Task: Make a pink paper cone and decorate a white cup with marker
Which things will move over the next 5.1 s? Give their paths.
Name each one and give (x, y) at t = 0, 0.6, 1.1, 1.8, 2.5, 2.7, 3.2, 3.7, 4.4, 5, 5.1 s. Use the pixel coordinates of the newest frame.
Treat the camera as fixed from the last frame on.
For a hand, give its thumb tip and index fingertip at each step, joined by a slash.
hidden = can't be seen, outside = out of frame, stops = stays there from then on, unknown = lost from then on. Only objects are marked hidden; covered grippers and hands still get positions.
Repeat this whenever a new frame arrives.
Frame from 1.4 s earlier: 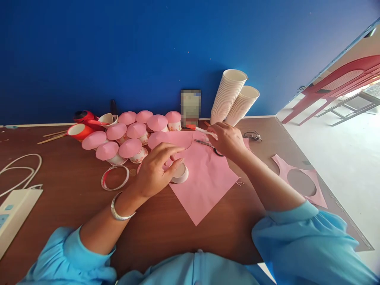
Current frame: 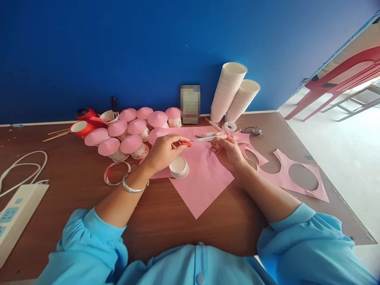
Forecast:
white marker with red end: (211, 139) (213, 140) (217, 138) (219, 134) (207, 148) (217, 153) (220, 163) (222, 168) (220, 173) stops
red marker cap: (188, 144) (189, 148) (183, 151) hidden hidden hidden hidden hidden hidden hidden hidden
white paper cup: (179, 167) (179, 167) (179, 167) (181, 154) (185, 156) (186, 157) stops
left hand: (187, 145)/(190, 143) (186, 147)/(191, 145) (182, 156)/(184, 143) (180, 157)/(188, 152) unknown
right hand: (215, 137)/(217, 138) (219, 130)/(221, 139) (222, 130)/(223, 137) (227, 130)/(224, 132) (211, 143)/(204, 149) (209, 150)/(210, 155) (208, 162)/(209, 161) (207, 167)/(208, 167) (206, 171)/(205, 171) stops

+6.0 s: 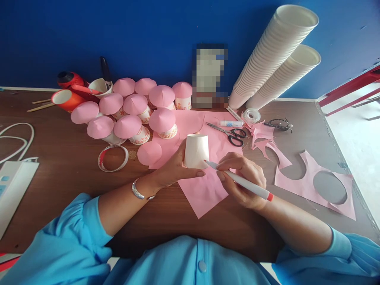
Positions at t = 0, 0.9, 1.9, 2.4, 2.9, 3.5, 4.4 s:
left hand: (208, 173)/(203, 136) (210, 173)/(205, 141) (209, 174)/(203, 141) (207, 170)/(206, 143) (202, 170)/(207, 149) stops
right hand: (218, 170)/(218, 173) (217, 171)/(215, 173) (216, 173)/(216, 178) (222, 171)/(222, 176) (224, 168)/(225, 170) stops

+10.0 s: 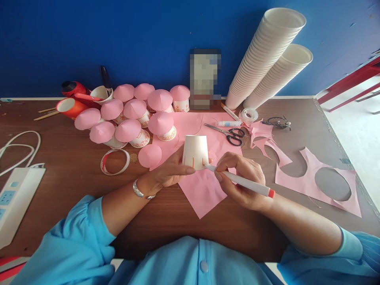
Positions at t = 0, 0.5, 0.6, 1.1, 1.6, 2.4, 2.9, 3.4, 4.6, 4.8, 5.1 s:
white marker with red end: (240, 180) (245, 182) (248, 180) (244, 179) (241, 179) (240, 178) (241, 181) (247, 181) (244, 179) stops
left hand: (199, 172)/(205, 154) (198, 169)/(205, 146) (197, 167)/(205, 144) (198, 170)/(205, 146) (201, 171)/(207, 146) (202, 172)/(208, 145) (201, 172)/(206, 157) (198, 171)/(204, 153) (200, 172)/(207, 148) (199, 172)/(208, 149) (199, 172)/(210, 152)

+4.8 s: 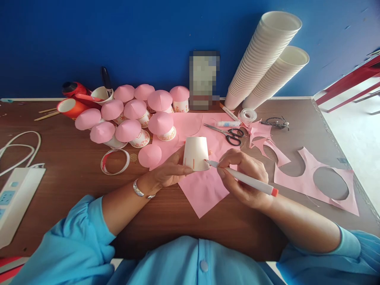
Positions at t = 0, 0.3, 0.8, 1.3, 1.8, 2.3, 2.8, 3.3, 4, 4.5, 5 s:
right hand: (221, 166)/(222, 173) (221, 168)/(222, 173) (220, 168)/(221, 174) (224, 173)/(225, 181) (224, 168)/(227, 175) (223, 168)/(226, 173) (222, 167)/(224, 172) (223, 167)/(224, 172) (222, 167)/(224, 172) (223, 170)/(224, 177) (224, 175)/(225, 181)

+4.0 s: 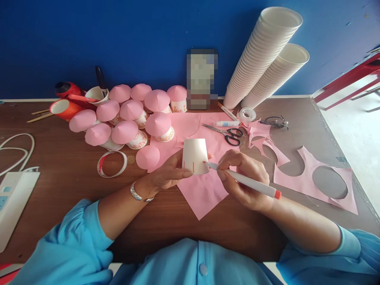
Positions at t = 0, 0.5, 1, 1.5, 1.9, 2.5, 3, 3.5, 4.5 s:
white marker with red end: (243, 180) (245, 183) (245, 183) (247, 184) (249, 179) (248, 181) (246, 181) (247, 184) (249, 186)
left hand: (196, 174)/(207, 154) (198, 173)/(208, 155) (198, 175)/(206, 154) (197, 179)/(207, 155) (192, 171)/(205, 153) (192, 169)/(203, 157) (192, 170)/(205, 155) (193, 170)/(204, 158) (195, 178)/(203, 144)
right hand: (221, 169)/(223, 174) (222, 173)/(223, 180) (224, 178)/(224, 184) (223, 174)/(224, 182) (224, 169)/(227, 175) (223, 171)/(226, 177) (222, 170)/(224, 176) (223, 172)/(224, 180) (225, 177)/(226, 185)

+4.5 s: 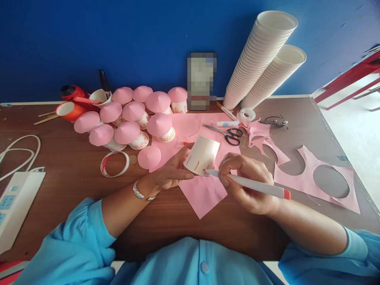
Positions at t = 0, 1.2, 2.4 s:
left hand: (196, 177)/(204, 144) (196, 172)/(206, 158) (195, 171)/(209, 156)
right hand: (224, 174)/(225, 182) (223, 168)/(225, 173) (223, 168)/(224, 174)

